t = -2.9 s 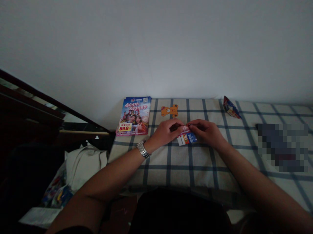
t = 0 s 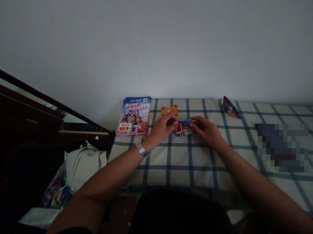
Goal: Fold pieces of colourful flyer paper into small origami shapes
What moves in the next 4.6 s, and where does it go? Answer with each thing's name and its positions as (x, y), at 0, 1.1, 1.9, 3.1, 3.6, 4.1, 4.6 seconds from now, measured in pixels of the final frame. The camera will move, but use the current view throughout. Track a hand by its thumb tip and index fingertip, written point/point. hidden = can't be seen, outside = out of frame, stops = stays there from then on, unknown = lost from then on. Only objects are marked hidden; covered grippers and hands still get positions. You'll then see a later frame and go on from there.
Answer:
left hand: (179, 122)/(177, 123) (181, 125)/(182, 122) (178, 124)/(177, 123) (178, 128)/(183, 126) (179, 132)/(183, 129) (178, 135)/(181, 131) (179, 133)/(181, 132)
right hand: (190, 125)/(188, 120) (191, 126)/(189, 126) (189, 130)/(185, 124) (186, 133)/(181, 131) (186, 133)/(182, 131) (185, 136)/(182, 134) (185, 135)/(181, 133)

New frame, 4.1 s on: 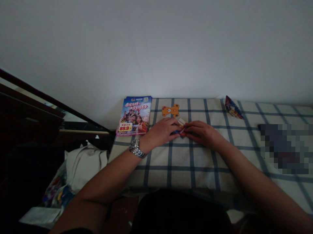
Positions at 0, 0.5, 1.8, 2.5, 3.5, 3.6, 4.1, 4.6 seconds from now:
small folded colourful flyer paper: (181, 128) (181, 129) (181, 129) (183, 134) stops
right hand: (187, 136)/(183, 134) (187, 135)/(182, 133) (187, 131)/(184, 131) (188, 132)/(186, 131) (186, 130)/(184, 130) (186, 131)/(184, 129) (185, 131)/(182, 122) (186, 131)/(184, 125)

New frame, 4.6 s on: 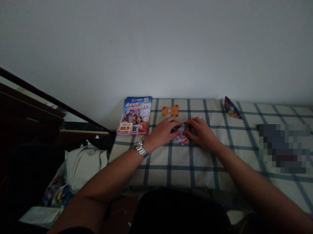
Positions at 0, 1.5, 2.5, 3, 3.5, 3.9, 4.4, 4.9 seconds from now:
left hand: (181, 131)/(182, 126) (183, 126)/(185, 123) (182, 125)/(182, 125) (185, 128)/(185, 127) (185, 129)/(185, 128) (185, 126)/(186, 124) (182, 122)/(182, 122) (182, 122)/(181, 123)
right hand: (185, 131)/(183, 125) (190, 124)/(191, 126) (189, 125)/(189, 128) (189, 126)/(187, 130) (187, 129)/(186, 130) (190, 126)/(188, 128) stops

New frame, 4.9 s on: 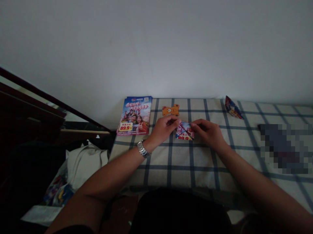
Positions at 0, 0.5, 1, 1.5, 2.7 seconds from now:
left hand: (182, 121)/(181, 123) (184, 126)/(185, 125) (182, 127)/(186, 127) (185, 129)/(186, 129) (182, 121)/(181, 127)

